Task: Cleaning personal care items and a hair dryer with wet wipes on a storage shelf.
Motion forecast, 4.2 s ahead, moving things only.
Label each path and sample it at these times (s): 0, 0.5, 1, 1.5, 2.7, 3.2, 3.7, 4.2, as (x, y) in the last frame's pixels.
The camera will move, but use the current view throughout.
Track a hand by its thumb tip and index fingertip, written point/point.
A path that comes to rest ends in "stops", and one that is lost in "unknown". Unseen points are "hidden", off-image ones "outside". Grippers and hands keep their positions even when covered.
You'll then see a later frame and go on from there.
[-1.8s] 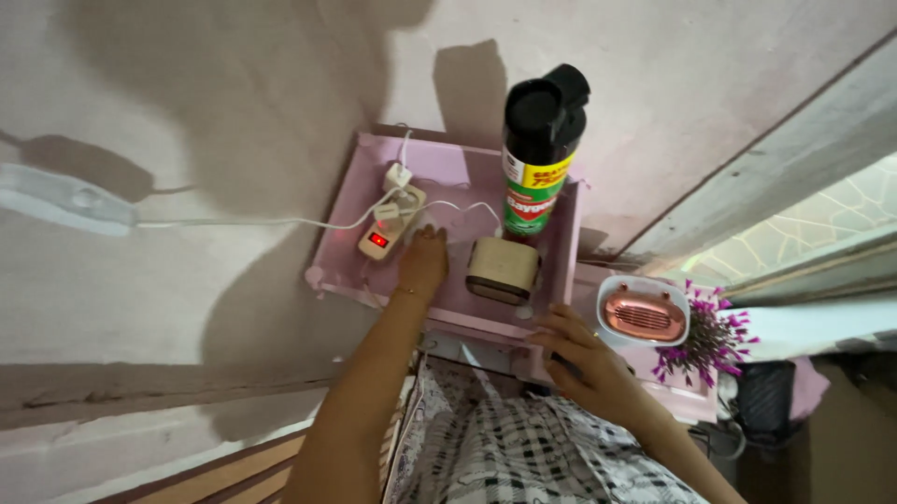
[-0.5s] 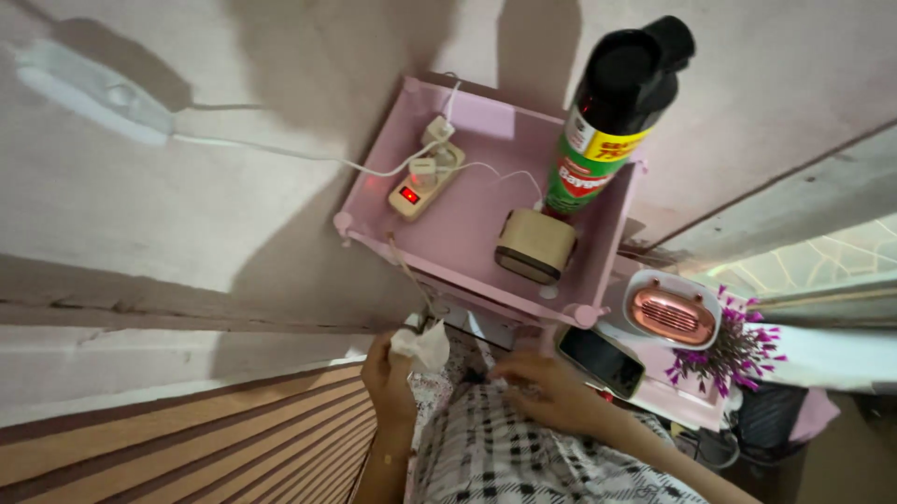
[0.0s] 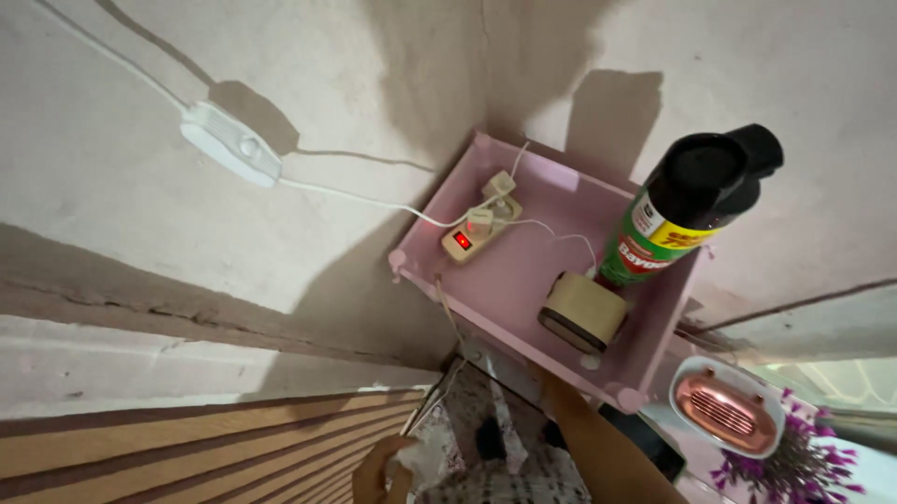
white wet wipe: (425, 456) (406, 474) (454, 457) (418, 418) (522, 439) (498, 401) (599, 398) (569, 370)
pink handheld hair dryer: hidden hidden hidden (515, 408) (504, 418) (519, 380) (531, 411) (578, 448)
left hand: (401, 457)/(409, 440) (402, 461)/(410, 452) (439, 461)/(452, 445) (397, 416)/(399, 386) (477, 431)/(491, 397) (459, 395)/(513, 387) (531, 455)/(527, 400) (558, 495)/(555, 428)
right hand: (507, 344)/(513, 314) (511, 337)/(518, 315) (505, 366)/(514, 357) (534, 428)/(554, 401) (535, 481)/(534, 471) (490, 481)/(478, 426) (610, 451)/(594, 429) (628, 383)/(587, 369)

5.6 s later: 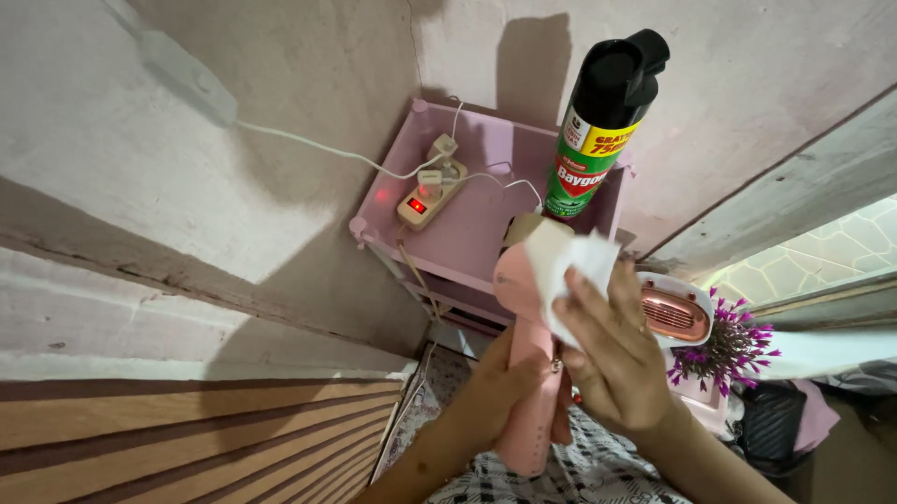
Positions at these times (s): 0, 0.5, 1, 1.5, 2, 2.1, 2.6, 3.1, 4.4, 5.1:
white wet wipe: (577, 273) (561, 241) (543, 236) (558, 257) (590, 248) (576, 257) (585, 220) (530, 309) (547, 350) (553, 233)
pink handheld hair dryer: (530, 343) (537, 348) (530, 302) (535, 312) (570, 308) (581, 307) (554, 290) (505, 247) (509, 288) (530, 322)
left hand: (539, 355)/(563, 339) (553, 362)/(557, 319) (547, 345)/(519, 288) (521, 340)/(521, 288) (542, 340)/(546, 287) (555, 345)/(552, 293) (579, 321)/(561, 270) (471, 270)/(525, 258) (511, 317)/(581, 247) (554, 375)/(581, 320)
right hand: (566, 342)/(560, 300) (567, 322)/(567, 259) (543, 298)/(551, 242) (572, 316)/(554, 276) (599, 302)/(585, 257) (645, 283)/(595, 255) (583, 282)/(611, 218) (536, 375)/(525, 336) (600, 374)/(567, 354) (554, 309)/(541, 228)

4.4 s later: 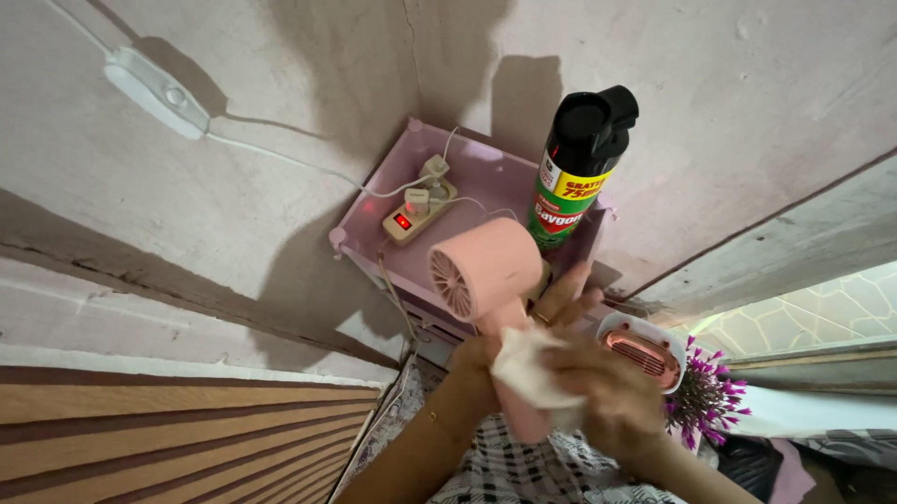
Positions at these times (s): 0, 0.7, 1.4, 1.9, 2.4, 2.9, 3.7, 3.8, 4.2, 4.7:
white wet wipe: (530, 370) (544, 257) (587, 317) (591, 324) (562, 274) (590, 275) (580, 303) (579, 301) (586, 298) (586, 293)
pink handheld hair dryer: (498, 305) (516, 341) (533, 350) (546, 356) (528, 338) (522, 342) (521, 347) (521, 346) (523, 347) (525, 340)
left hand: (495, 334)/(573, 273) (534, 395)/(566, 344) (535, 412)/(571, 389) (556, 406)/(578, 364) (534, 383)/(567, 354) (515, 377)/(558, 351) (515, 379)/(560, 360) (518, 380)/(564, 362) (523, 381)/(558, 364) (522, 371)/(559, 355)
right hand: (579, 399)/(549, 376) (537, 331)/(534, 251) (567, 266)/(540, 290) (622, 276)/(576, 271) (585, 285)/(560, 250) (569, 340)/(564, 285) (575, 325)/(568, 310) (572, 323)/(568, 309) (578, 322)/(574, 307) (576, 320)/(576, 307)

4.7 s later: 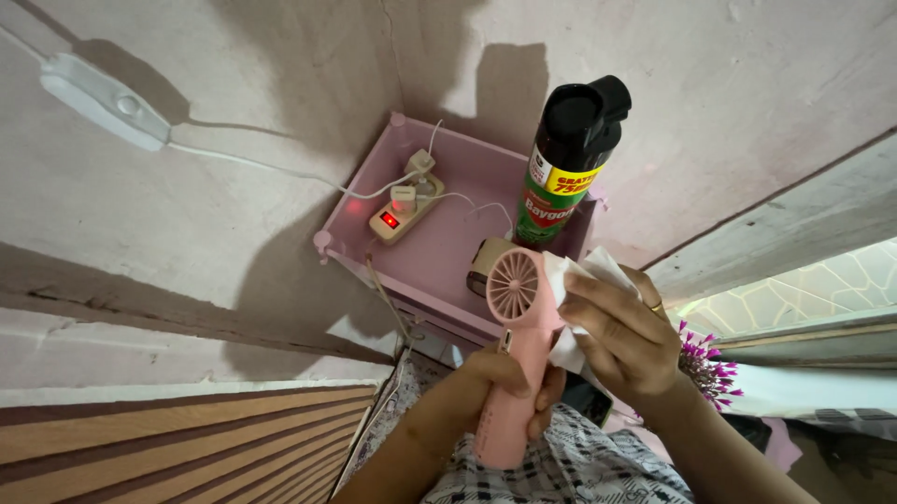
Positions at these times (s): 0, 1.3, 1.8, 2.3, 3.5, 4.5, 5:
white wet wipe: (577, 294) (573, 290) (576, 297) (572, 296) (616, 328) (642, 290) (660, 315)
pink handheld hair dryer: (516, 343) (503, 340) (517, 349) (508, 345) (541, 374) (431, 212) (456, 214)
left hand: (514, 376)/(551, 357) (511, 375)/(543, 355) (518, 393)/(553, 364) (522, 394)/(554, 359) (521, 445)/(567, 384) (461, 224)/(447, 202) (475, 235)/(466, 229)
right hand: (568, 321)/(567, 309) (571, 323)/(567, 316) (575, 322)/(575, 313) (571, 326)/(571, 315) (607, 357)/(557, 299) (681, 294)/(642, 282) (698, 313)/(676, 300)

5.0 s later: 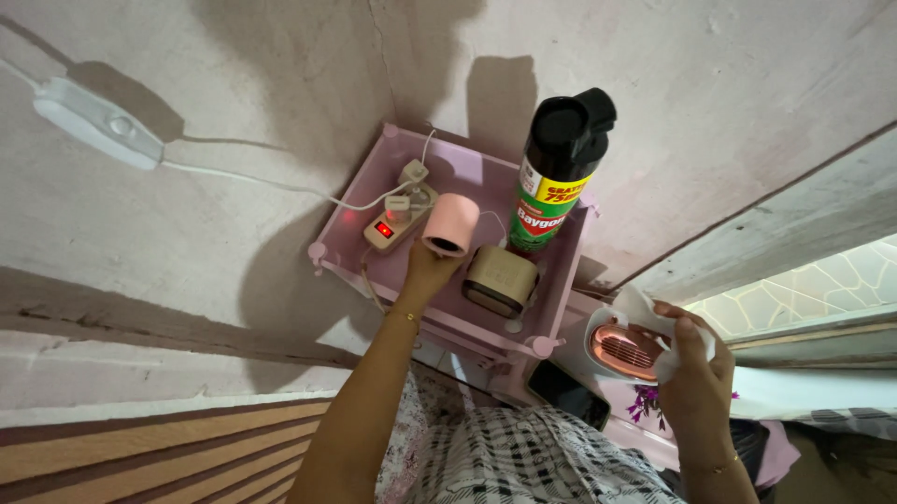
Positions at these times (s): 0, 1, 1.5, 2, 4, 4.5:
white wet wipe: (653, 325) (630, 324) (619, 326) (625, 330) hidden hidden
left hand: (467, 249)/(458, 243) (472, 292)/(453, 258) (504, 316)/(471, 264) (457, 307)/(444, 265) (499, 271)/(500, 270) (472, 319)/(472, 316)
right hand: (690, 322)/(667, 309) (654, 319)/(632, 308) (641, 323)/(623, 312) (646, 329)/(628, 314) unknown

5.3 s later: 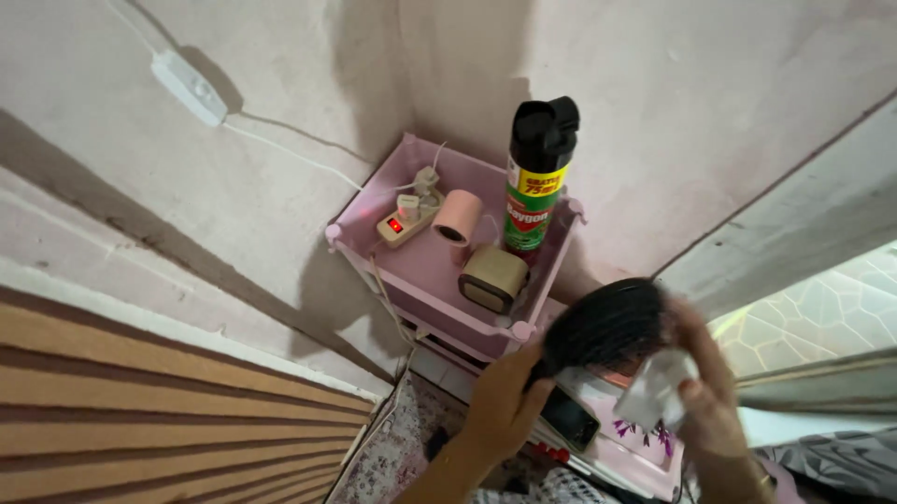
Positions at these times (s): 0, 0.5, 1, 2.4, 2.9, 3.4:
white wet wipe: (656, 389) (699, 220) (607, 187) (576, 250) (587, 335) (490, 461)
black hairbrush: (603, 330) (665, 176) (602, 142) (578, 185) (583, 203) (583, 203)
left hand: (546, 375)/(553, 334) (508, 273)/(495, 231) (525, 223)/(493, 170) (533, 218)/(497, 160) (543, 332)/(537, 280) (465, 433)/(464, 425)
right hand: (687, 378)/(674, 305) (682, 170)/(724, 157) (597, 139)/(653, 116) (566, 207)/(619, 163) (624, 299)/(614, 289) (507, 464)/(499, 445)

